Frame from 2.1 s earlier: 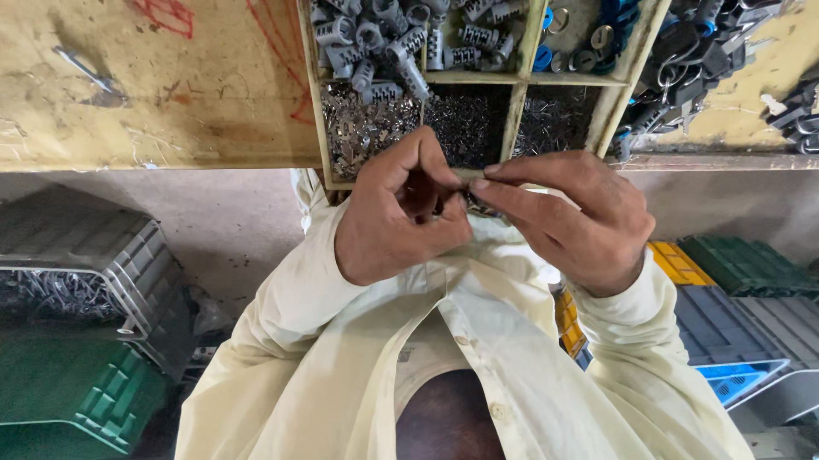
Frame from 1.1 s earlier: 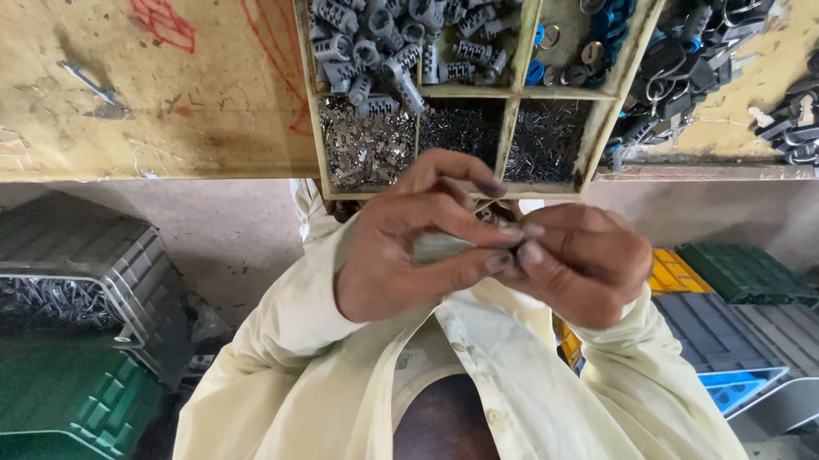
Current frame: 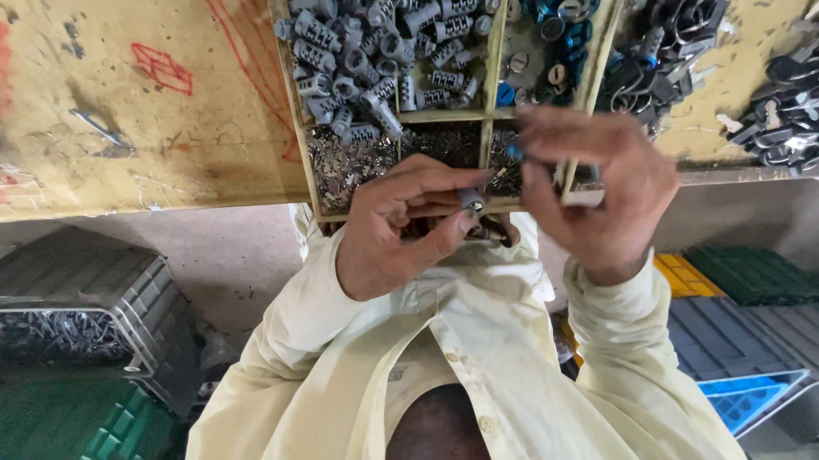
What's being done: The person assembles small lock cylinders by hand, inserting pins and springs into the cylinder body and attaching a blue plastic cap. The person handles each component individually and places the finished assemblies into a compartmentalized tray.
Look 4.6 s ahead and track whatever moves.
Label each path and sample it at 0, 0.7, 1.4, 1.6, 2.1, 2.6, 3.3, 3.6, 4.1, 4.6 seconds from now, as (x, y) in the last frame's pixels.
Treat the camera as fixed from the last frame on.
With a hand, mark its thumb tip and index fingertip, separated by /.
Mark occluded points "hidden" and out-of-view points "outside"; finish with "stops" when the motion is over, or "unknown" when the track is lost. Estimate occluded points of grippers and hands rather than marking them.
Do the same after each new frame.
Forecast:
grey lock cylinder: (471, 201) (480, 238) (605, 153) (612, 133) (594, 116) (621, 137) hidden hidden hidden hidden
blue plastic cap: (514, 151) (494, 242) (626, 157) (632, 135) (616, 119) (630, 136) hidden hidden hidden hidden
black-headed keys on a ring: hidden hidden (658, 137) (648, 117) (625, 120) hidden hidden hidden hidden hidden
left hand: (460, 224)/(479, 180) (481, 256)/(493, 224) (608, 179)/(632, 138) (618, 154)/(632, 119) (603, 133)/(616, 101) (629, 148)/(631, 124) (615, 221)/(645, 153) (486, 225)/(477, 203) (357, 199)/(349, 187) (358, 227)/(345, 213)
right hand: (528, 143)/(537, 138) (509, 246)/(521, 221) (680, 131)/(696, 125) (650, 111)/(674, 103) (619, 124)/(645, 125) (613, 141)/(658, 132) (680, 120)/(692, 82) (508, 169)/(514, 152) (447, 189)/(448, 174) (436, 191)/(426, 180)

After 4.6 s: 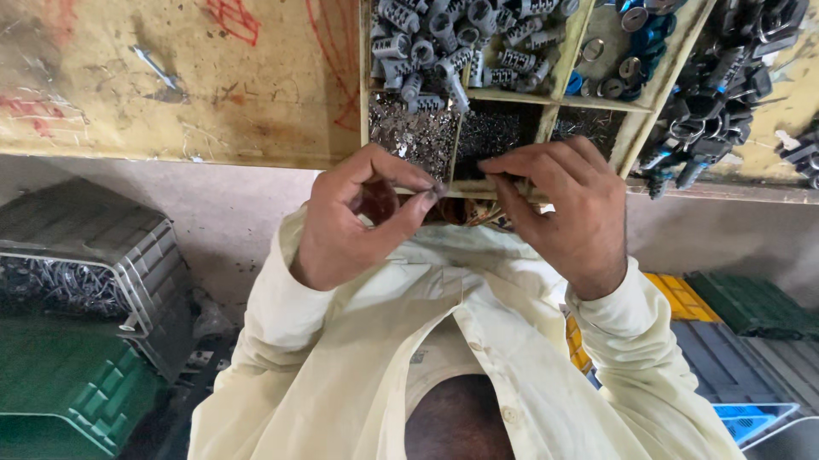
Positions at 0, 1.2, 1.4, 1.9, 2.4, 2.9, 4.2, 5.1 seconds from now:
small metal lock insert: (438, 190) hidden hidden hidden hidden (446, 184) (492, 199) (539, 207)
left hand: (423, 205)/(414, 188) (422, 178)/(419, 162) (420, 180)/(411, 163) (426, 185)/(433, 167) (413, 175)/(411, 151) (440, 193)/(448, 174) (481, 213)/(485, 189) (529, 225)/(534, 203)
right hand: (502, 180)/(499, 166) (493, 186)/(502, 175) (494, 185)/(503, 173) (494, 185)/(505, 172) (493, 188)/(502, 173) (502, 202)/(513, 190) (522, 173)/(525, 160) (601, 164)/(609, 167)

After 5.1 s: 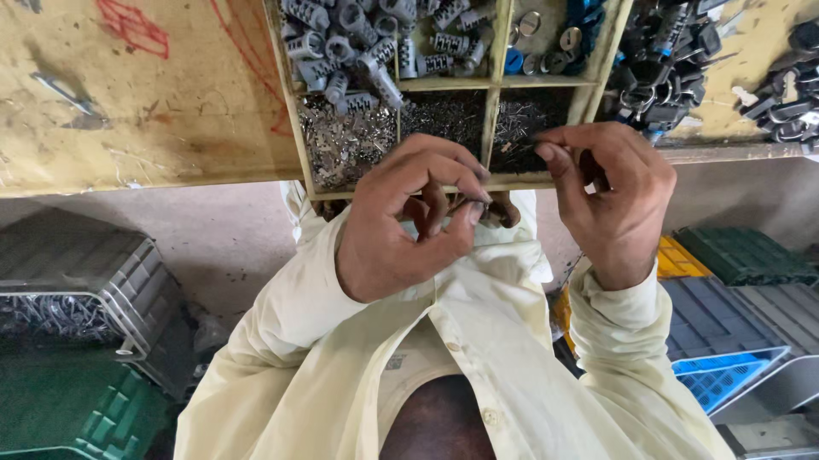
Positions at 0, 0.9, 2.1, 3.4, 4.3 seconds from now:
small metal lock insert: (476, 201) (526, 182) (471, 211) (411, 184) (415, 180)
left hand: (469, 221)/(470, 197) (513, 197)/(520, 186) (463, 232)/(464, 210) (410, 197)/(398, 177) (412, 195)/(397, 175)
right hand: (547, 142)/(555, 145) (587, 177)/(587, 172) (477, 233)/(490, 217) (464, 13)/outside (476, 20)/outside

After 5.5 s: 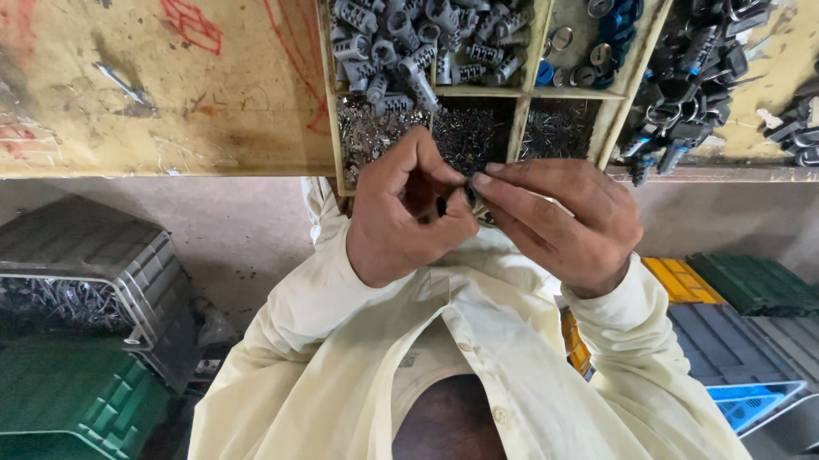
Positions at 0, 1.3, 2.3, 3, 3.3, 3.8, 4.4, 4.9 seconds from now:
grey lock cylinder: (471, 189) (509, 208) (658, 130) (655, 127) (649, 129) (673, 145) hidden hidden
blue plastic cap: hidden (526, 210) (682, 134) (678, 128) (665, 133) (692, 142) hidden hidden
left hand: (466, 208)/(444, 187) (514, 226)/(533, 184) (661, 154)/(683, 113) (673, 142)/(672, 112) (652, 149)/(674, 114) (669, 165)/(722, 114) (424, 179)/(421, 152) (414, 180)/(413, 159)
right hand: (493, 191)/(491, 177) (541, 213)/(557, 191) (674, 136)/(730, 118) (682, 149)/(818, 93) (681, 171)/(758, 115) (767, 150)/outside (588, 153)/(595, 130) (487, 186)/(490, 160)

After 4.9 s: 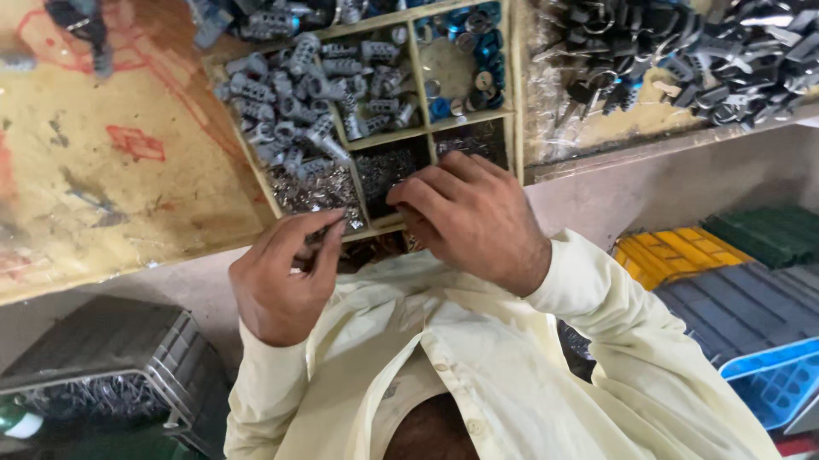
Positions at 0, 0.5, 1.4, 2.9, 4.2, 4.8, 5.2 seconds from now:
grey lock cylinder: hidden hidden hidden hidden hidden (401, 133) (447, 226)
small metal lock insert: hidden hidden (382, 221) (420, 214) (437, 232) (366, 222) (425, 226)
left hand: (341, 226)/(333, 209) (333, 232)/(314, 208) (374, 231)/(370, 216) (413, 232)/(410, 213) (433, 252)/(436, 235) (367, 233)/(363, 218) (422, 239)/(411, 226)
right hand: (409, 216)/(402, 194) (396, 213)/(387, 201) (431, 218)/(429, 206) (468, 166)/(474, 161) (443, 243)/(447, 233) (418, 144)/(423, 122) (457, 225)/(458, 207)

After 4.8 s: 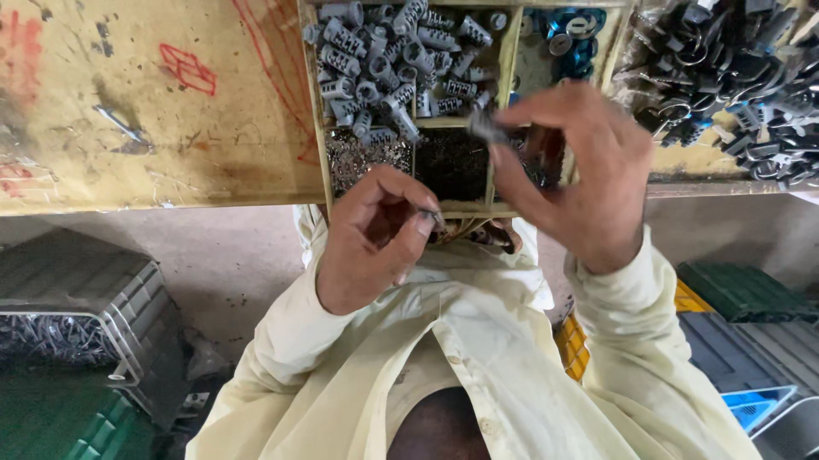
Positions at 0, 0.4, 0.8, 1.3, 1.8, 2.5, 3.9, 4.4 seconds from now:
grey lock cylinder: (486, 129) (496, 232) (479, 219) (481, 215) (474, 197) (479, 206) (618, 160) (658, 117)
blue plastic cap: hidden hidden hidden hidden hidden hidden (637, 163) (678, 120)
black-headed keys on a ring: hidden hidden hidden hidden hidden hidden (711, 88) (688, 135)
small metal lock insert: (429, 213) (485, 229) (470, 218) (474, 216) hidden hidden hidden hidden
left hand: (428, 225)/(426, 208) (479, 241)/(471, 226) (472, 236)/(453, 216) (467, 239)/(452, 216) (471, 215)/(455, 201) (470, 233)/(481, 205) (618, 182)/(639, 147) (672, 134)/(681, 102)
right hand: (498, 144)/(516, 123) (504, 232)/(515, 215) (505, 219)/(500, 214) (503, 213)/(505, 205) (504, 204)/(499, 191) (545, 99)/(547, 93) (711, 113)/(753, 92) (691, 144)/(712, 134)

